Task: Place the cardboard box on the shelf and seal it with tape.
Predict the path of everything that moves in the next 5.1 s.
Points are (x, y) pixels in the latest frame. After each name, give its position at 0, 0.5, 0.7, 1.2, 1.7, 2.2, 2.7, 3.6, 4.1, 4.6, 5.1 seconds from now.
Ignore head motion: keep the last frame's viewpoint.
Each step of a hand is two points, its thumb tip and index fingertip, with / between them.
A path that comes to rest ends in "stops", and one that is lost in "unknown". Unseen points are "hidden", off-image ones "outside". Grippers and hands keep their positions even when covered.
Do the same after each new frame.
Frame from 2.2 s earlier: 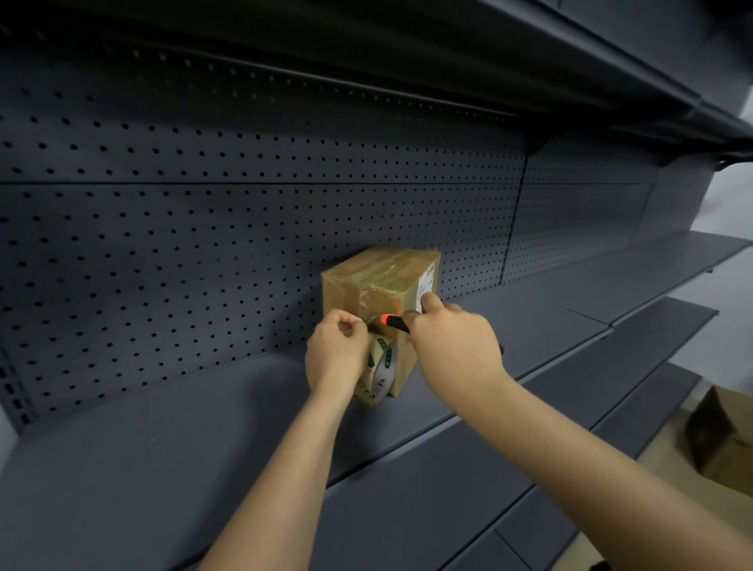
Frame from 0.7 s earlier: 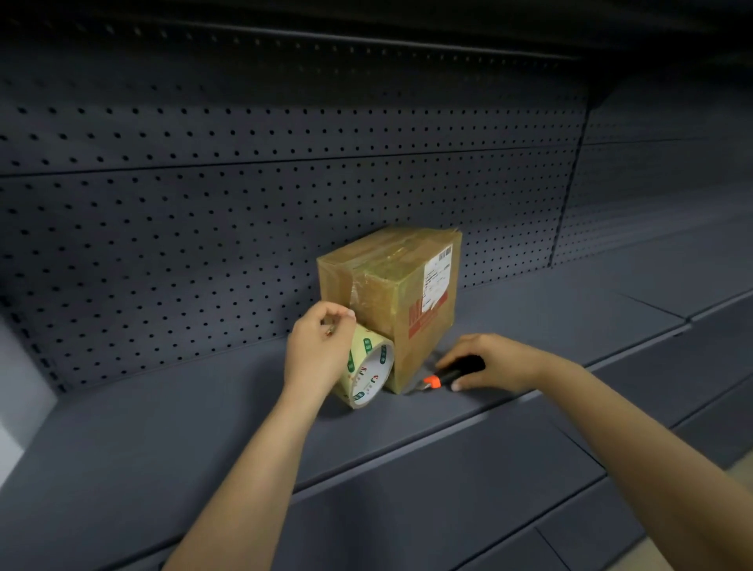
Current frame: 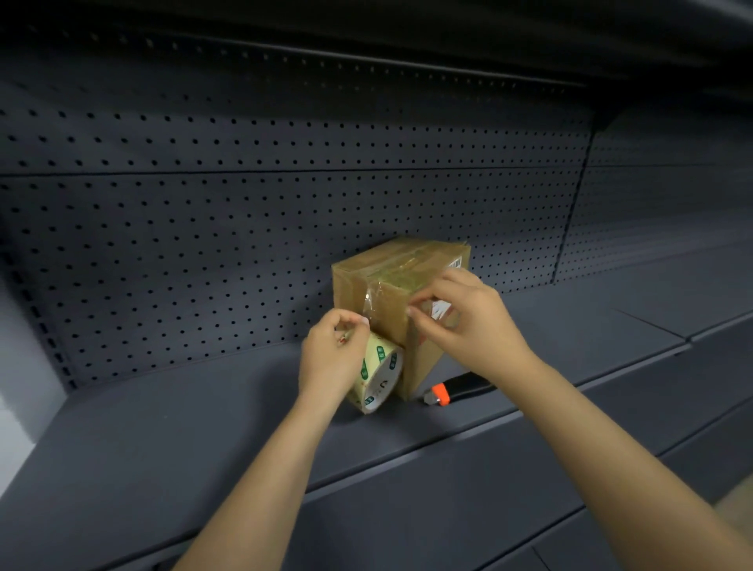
roll of clear packing tape: (375, 373) (354, 397) (348, 400) (336, 397) (337, 397) (361, 390) (404, 396) (381, 393) (370, 384) (384, 390) (369, 360)
left hand: (364, 320)/(368, 323) (340, 343)/(346, 347) (333, 345)/(340, 348) (326, 342)/(330, 347) (343, 345)/(339, 354) (363, 349)/(340, 357) (389, 376)/(387, 364) (361, 346)/(372, 355) (352, 339)/(359, 347) (383, 346)/(387, 331) (379, 343)/(364, 356)
right hand: (411, 309)/(413, 306) (380, 299)/(387, 275) (371, 321)/(386, 282) (365, 316)/(388, 288) (350, 355)/(360, 356) (387, 353)/(390, 362) (419, 352)/(421, 359) (389, 288)/(388, 273) (388, 304)/(389, 271) (390, 348)/(395, 353) (410, 335)/(412, 338)

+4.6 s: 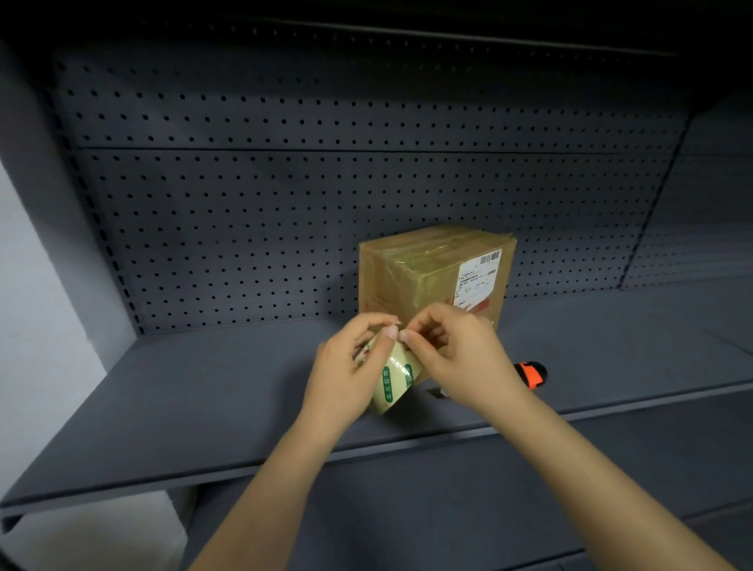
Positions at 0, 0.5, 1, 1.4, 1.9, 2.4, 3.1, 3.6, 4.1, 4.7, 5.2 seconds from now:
roll of clear packing tape: (391, 372) (380, 341) (395, 302) (397, 295) (396, 293) (387, 284) (374, 288) (361, 281) (380, 286) (394, 300) (395, 292)
left hand: (395, 329)/(401, 314) (390, 324)/(377, 336) (412, 288)/(399, 283) (415, 283)/(397, 281) (413, 279)/(395, 278) (403, 271)/(386, 266) (390, 282)/(378, 285) (378, 286)/(371, 278) (406, 292)/(377, 296) (418, 286)/(404, 279) (420, 289)/(394, 287)
right hand: (402, 331)/(407, 337) (424, 321)/(425, 324) (450, 298)/(448, 302) (447, 294)/(446, 295) (443, 284)/(442, 288) (432, 274)/(457, 280) (402, 270)/(392, 255) (393, 269)/(394, 263) (409, 273)/(414, 271) (440, 279)/(444, 272) (432, 276)/(443, 274)

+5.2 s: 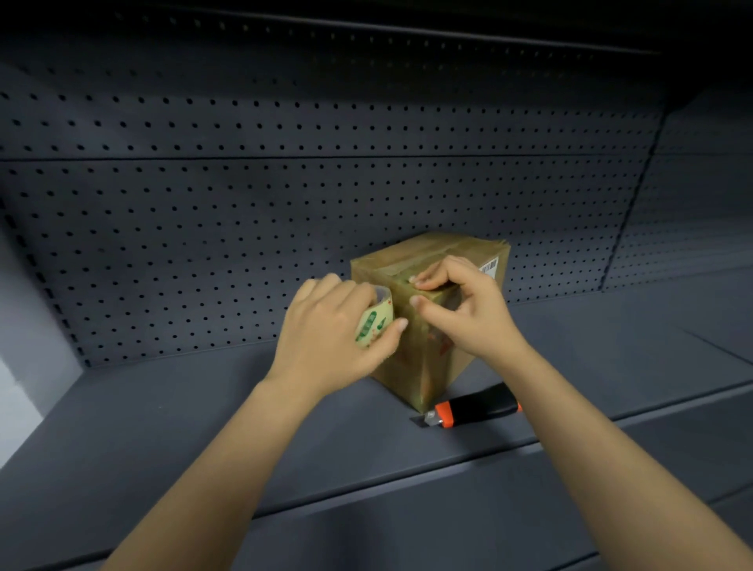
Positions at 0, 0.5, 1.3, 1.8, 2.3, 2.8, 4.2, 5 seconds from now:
black and orange utility knife: (478, 406) (478, 406) (478, 406) (478, 406) (478, 406) (476, 411) (406, 385) (435, 417)
left hand: (398, 312)/(369, 310) (393, 311)/(381, 300) (397, 309)/(383, 298) (392, 312)/(355, 322) (384, 305)/(371, 289) (388, 305)/(378, 295) (372, 288)/(368, 293) (370, 286)/(365, 290)
right hand: (411, 296)/(422, 294) (414, 295)/(401, 273) (402, 312)/(402, 280) (403, 300)/(402, 278) (404, 291)/(404, 281) (488, 374)/(479, 366) (400, 378)/(408, 410) (419, 355)/(428, 349)

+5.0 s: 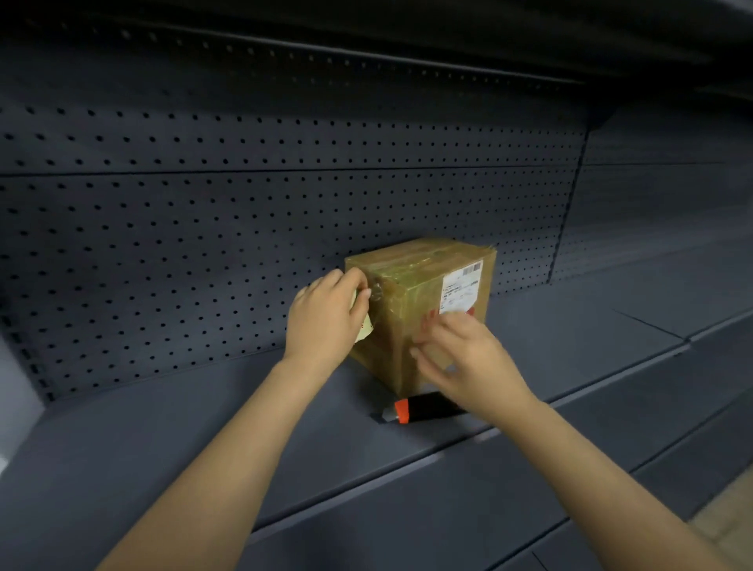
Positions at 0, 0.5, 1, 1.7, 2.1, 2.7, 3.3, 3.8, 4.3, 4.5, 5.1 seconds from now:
roll of clear packing tape: (360, 318) (351, 313) (294, 311) (334, 325) (325, 340) (319, 349) (305, 353) (303, 352) (306, 397) (302, 393) (302, 393)
left hand: (363, 289)/(358, 293) (359, 287)/(354, 291) (294, 283)/(290, 290) (335, 294)/(333, 301) (326, 306)/(324, 314) (325, 317)/(321, 319) (307, 322)/(303, 321) (310, 334)/(296, 311) (327, 397)/(318, 388) (344, 360)/(338, 357) (412, 304)/(397, 263)
right hand: (416, 348)/(422, 342) (388, 290)/(390, 277) (409, 288)/(406, 277) (380, 314)/(394, 274) (353, 320)/(355, 315) (340, 314)/(338, 302) (325, 321)/(318, 310) (325, 327)/(324, 331) (344, 364)/(348, 365) (375, 354)/(378, 355) (428, 293)/(421, 269)

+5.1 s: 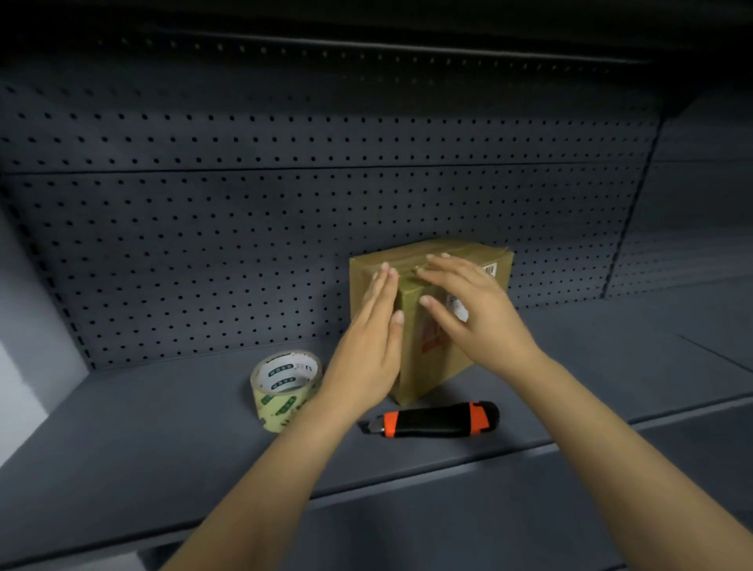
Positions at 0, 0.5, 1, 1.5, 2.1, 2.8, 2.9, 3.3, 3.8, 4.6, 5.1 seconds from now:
brown cardboard box: (429, 316) (444, 311) (442, 309) (436, 309) (452, 313) (461, 299) (460, 297) (460, 297) (463, 299) (480, 304) (478, 306)
left hand: (403, 311)/(392, 267) (398, 300)/(369, 264) (380, 286)/(383, 270) (380, 303)/(366, 267) (384, 309)/(372, 276) (394, 306)/(381, 286) (392, 309)/(379, 288) (390, 307)/(377, 293) (393, 305)/(377, 276) (436, 292)/(424, 279) (439, 314)/(422, 279)
right hand: (424, 301)/(421, 274) (415, 300)/(410, 281) (415, 300)/(409, 282) (410, 308)/(400, 279) (402, 288)/(399, 277) (412, 281)/(408, 278) (413, 279)/(409, 277) (406, 281)/(395, 275) (408, 277)/(395, 271) (452, 298)/(439, 276) (460, 286)/(435, 273)

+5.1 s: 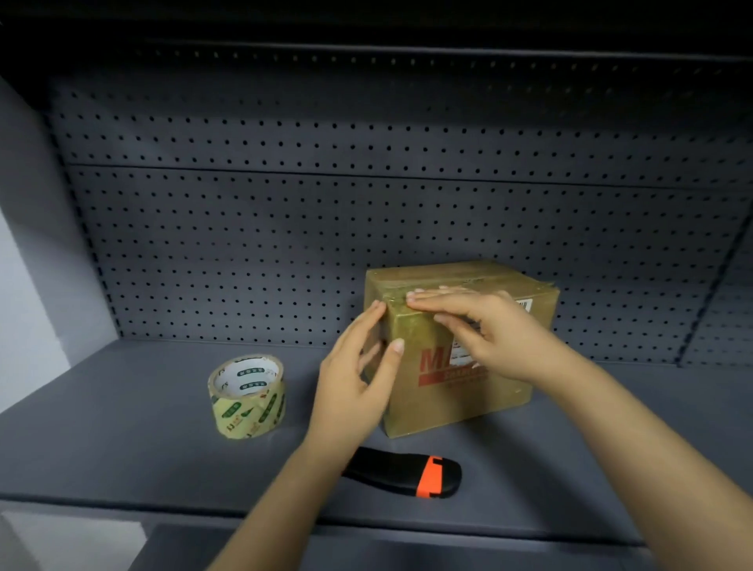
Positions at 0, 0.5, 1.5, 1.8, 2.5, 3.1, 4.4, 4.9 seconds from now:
brown cardboard box: (458, 345) (453, 344) (408, 347) (399, 346) (416, 350) (518, 372) (462, 360) (429, 359)
left hand: (402, 346)/(389, 303) (382, 341)/(368, 311) (350, 313)/(362, 274) (365, 316)/(376, 284) (505, 344)/(486, 320) (485, 342)/(491, 320) (450, 358)/(445, 330) (279, 402)/(272, 396)
right hand: (438, 318)/(409, 299) (411, 342)/(386, 293) (411, 337)/(394, 303) (445, 342)/(427, 318) (517, 348)/(504, 306) (511, 360)/(495, 328) (478, 369)/(471, 334) (358, 436)/(352, 420)

